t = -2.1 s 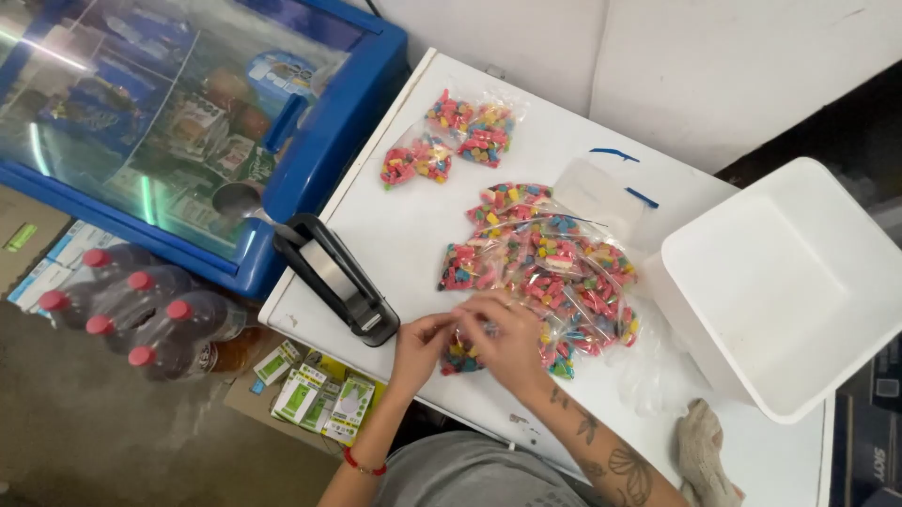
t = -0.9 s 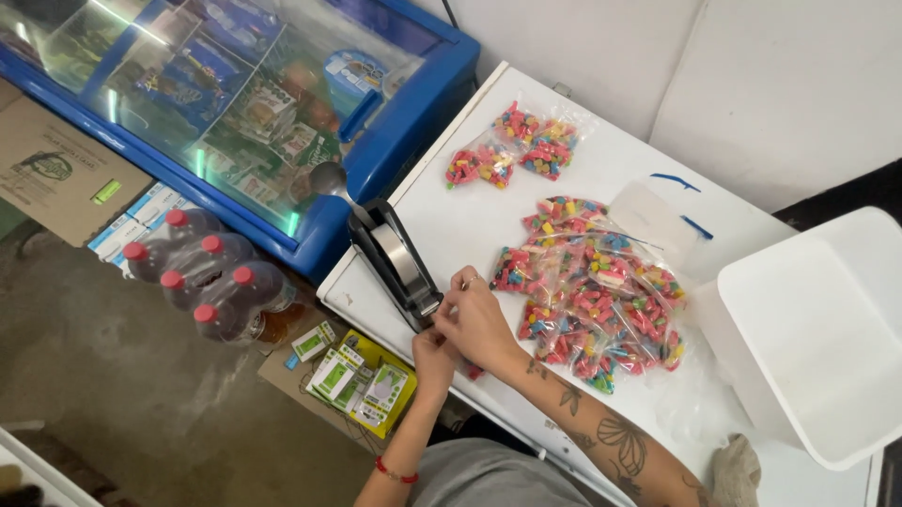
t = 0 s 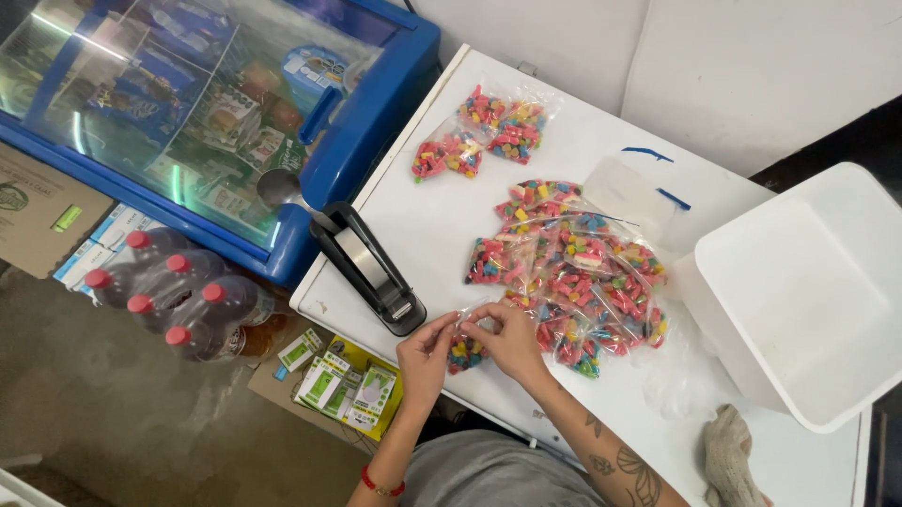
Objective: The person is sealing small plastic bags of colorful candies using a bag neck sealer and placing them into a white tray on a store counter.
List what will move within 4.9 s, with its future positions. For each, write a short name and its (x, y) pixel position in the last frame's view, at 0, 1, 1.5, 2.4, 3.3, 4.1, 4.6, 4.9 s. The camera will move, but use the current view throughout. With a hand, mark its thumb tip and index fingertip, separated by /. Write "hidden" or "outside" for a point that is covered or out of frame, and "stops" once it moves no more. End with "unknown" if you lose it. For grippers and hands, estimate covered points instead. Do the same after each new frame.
small clear bag of colorful candies: (465, 351) (464, 347) (476, 343) (586, 238) hidden (572, 219) stops
small clear bag of colorful candies: (427, 159) (427, 159) (427, 159) (427, 159) (432, 156) (553, 314) (577, 320) (574, 318)
left hand: (450, 327)/(456, 311) (451, 327)/(458, 315) (468, 327)/(467, 317) (489, 347)/(483, 319) (499, 345)/(501, 327) (582, 329)/(568, 287) (564, 310)/(574, 298) (569, 299)/(570, 289)
right hand: (460, 326)/(466, 321) (482, 333)/(484, 294) (477, 324)/(483, 323) (601, 213)/(595, 210) (450, 144)/(466, 104) (600, 324)/(603, 258) (613, 316)/(629, 320) (661, 293)/(652, 283)

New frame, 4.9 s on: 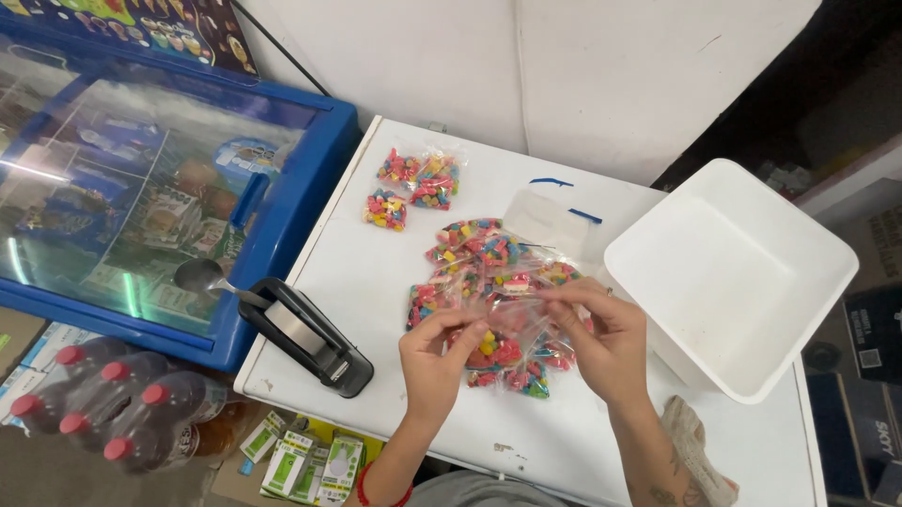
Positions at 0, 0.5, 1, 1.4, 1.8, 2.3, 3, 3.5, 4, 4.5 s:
small clear bag of colorful candies: (496, 342) (514, 329) (517, 308) (523, 302) (515, 331) (506, 331) (456, 381) (420, 388) (416, 392) (415, 394)
left hand: (482, 325)/(482, 316) (486, 312)/(469, 292) (471, 286)/(483, 285) (496, 289)/(492, 278) (485, 299)/(491, 296) (464, 313)/(478, 316) (428, 379)/(431, 352) (393, 391)/(390, 373) (391, 389)/(376, 366) (395, 389)/(379, 363)
right hand: (551, 303)/(540, 295) (535, 308)/(535, 300) (552, 283)/(550, 275) (557, 278)/(560, 268) (573, 296)/(568, 286) (578, 305)/(562, 310) (483, 354)/(487, 337) (393, 354)/(381, 347) (328, 372)/(343, 374) (375, 364)/(381, 360)

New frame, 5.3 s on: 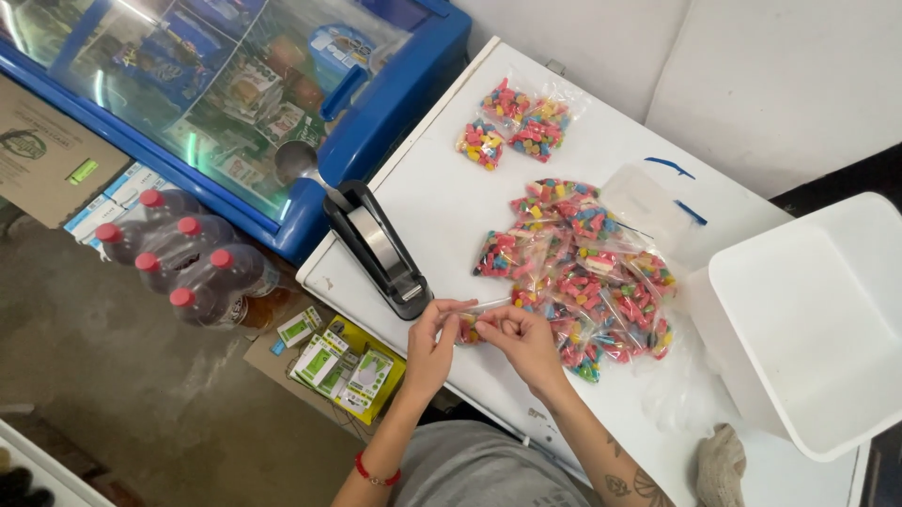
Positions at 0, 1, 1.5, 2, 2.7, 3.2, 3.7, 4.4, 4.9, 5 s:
small clear bag of colorful candies: (471, 327) (468, 330) (465, 330) (467, 343) (544, 304) (582, 168) stops
small clear bag of colorful candies: (536, 139) (536, 139) (536, 139) (536, 139) (536, 139) (536, 139) (535, 129) (540, 316) (508, 347) (505, 346)
left hand: (455, 315)/(468, 307) (442, 320)/(454, 304) (441, 315)/(453, 294) (444, 317)/(456, 299) (467, 329)/(472, 308) (490, 303)/(498, 295) (506, 286)/(514, 280) (531, 301)/(529, 294) (495, 329)/(488, 303) (503, 331)/(508, 314)
right hand: (474, 329)/(479, 321) (493, 308)/(511, 308) (468, 326)/(512, 322) (507, 309)/(529, 296) (565, 280)/(561, 287) (591, 170)/(591, 168) (560, 95)/(564, 102) (567, 309)/(577, 298) (546, 332)/(553, 323) (546, 327)/(549, 320)

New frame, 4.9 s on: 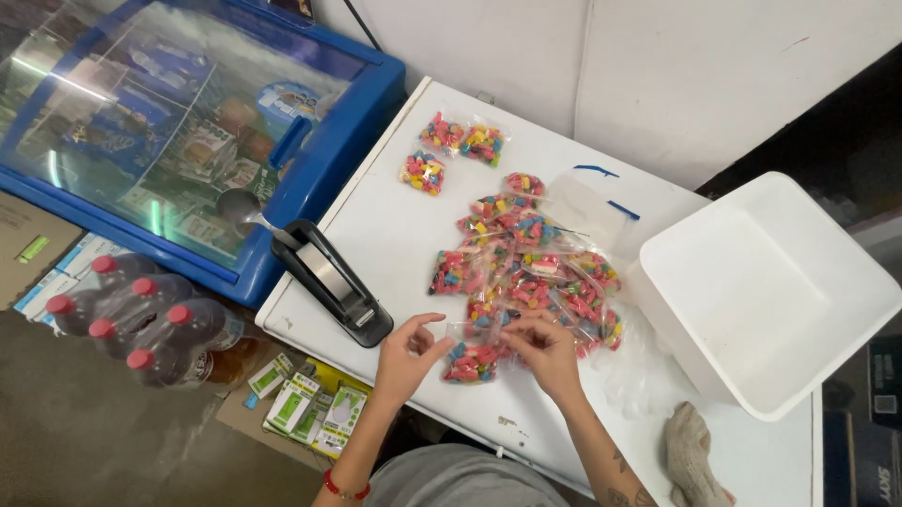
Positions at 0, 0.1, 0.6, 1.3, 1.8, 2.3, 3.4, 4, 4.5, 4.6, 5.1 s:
small clear bag of colorful candies: (471, 359) (468, 358) (474, 349) (500, 353) (507, 336) (497, 355) (462, 345) stops
left hand: (452, 342)/(442, 318) (458, 342)/(463, 326) (450, 330)/(454, 323) (468, 357)/(468, 366) (489, 363)/(483, 345) (474, 382)/(459, 323) (438, 315)/(443, 320) (446, 321)/(444, 305) (444, 317)/(445, 300) (442, 311)/(441, 292) (450, 319)/(450, 313)
right hand: (501, 337)/(506, 329) (500, 333)/(501, 326) (499, 338)/(496, 339) (522, 342)/(526, 355) (526, 318)/(517, 326) (512, 338)/(506, 352) (495, 321)/(487, 312) (490, 320)/(491, 305) (484, 319)/(486, 303) (483, 319)/(487, 306) (479, 323)/(497, 301)

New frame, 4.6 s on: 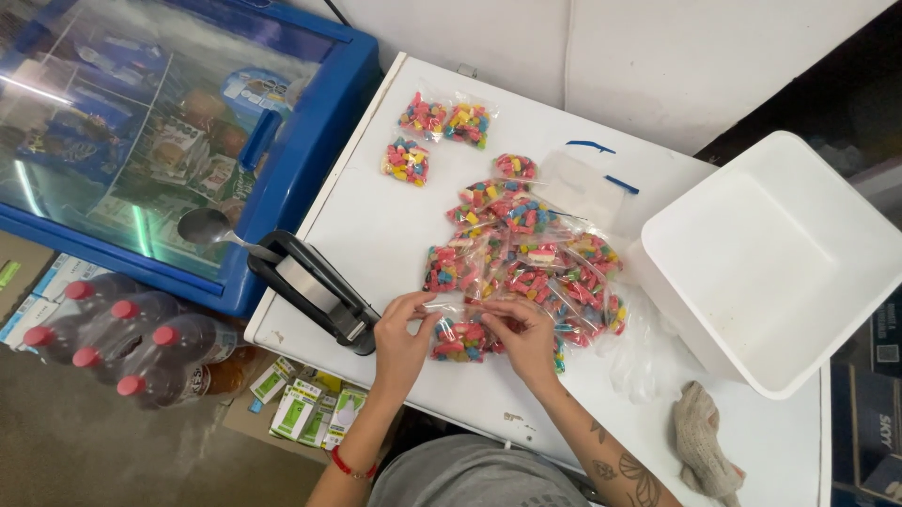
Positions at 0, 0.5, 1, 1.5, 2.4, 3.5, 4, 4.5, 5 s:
small clear bag of colorful candies: (459, 338) (460, 340) (461, 346) (462, 349) (461, 349) (451, 352) (444, 360) (452, 359) (453, 353)
left hand: (437, 314)/(434, 294) (447, 318)/(446, 311) (445, 329)/(447, 321) (464, 339)/(459, 324) (445, 330)/(446, 323) (439, 325)/(440, 322) (427, 335)/(424, 324) (446, 328)/(446, 323) (438, 324)/(438, 327)
right hand: (481, 318)/(484, 304) (477, 324)/(494, 299) (483, 318)/(487, 307) (465, 335)/(472, 305) (484, 326)/(483, 309) (342, 322)/(357, 317) (387, 332)/(391, 328) (458, 341)/(457, 342) (455, 343)/(461, 330)

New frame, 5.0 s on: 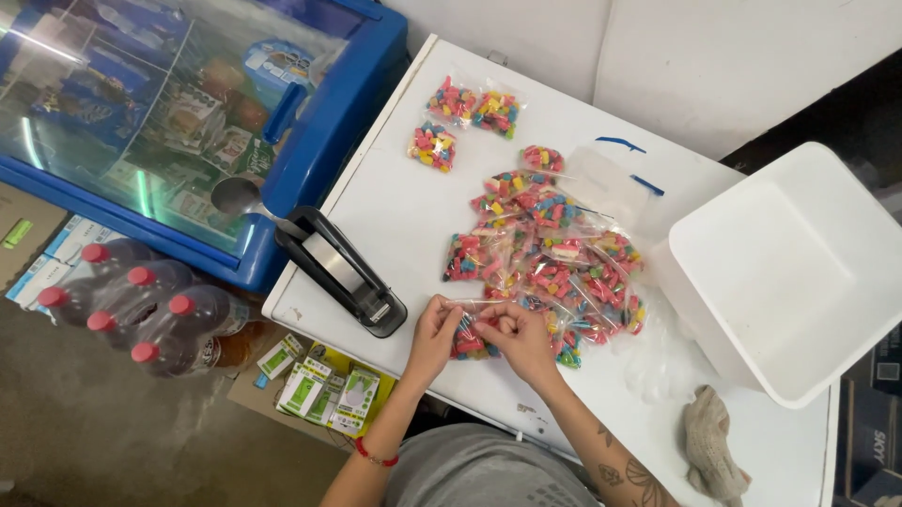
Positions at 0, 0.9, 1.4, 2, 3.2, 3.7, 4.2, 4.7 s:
small clear bag of colorful candies: (472, 338) (470, 346) (473, 343) (480, 348) (470, 213) stops
small clear bag of colorful candies: (433, 146) (433, 146) (433, 146) (433, 146) (432, 144) (459, 155) (508, 271) (483, 330)
left hand: (458, 309)/(458, 312) (457, 316)/(462, 315) (478, 329)/(472, 301) (489, 330)/(491, 328) (473, 231)/(466, 202) (450, 195)/(412, 167) (481, 239)/(487, 237) (488, 263)/(483, 271)
right hand: (476, 328)/(482, 316) (473, 328)/(471, 319) (495, 327)/(504, 312) (494, 341)/(500, 309) (448, 126)/(458, 127) (474, 134)/(472, 140) (537, 242)/(529, 227) (535, 297)/(532, 297)

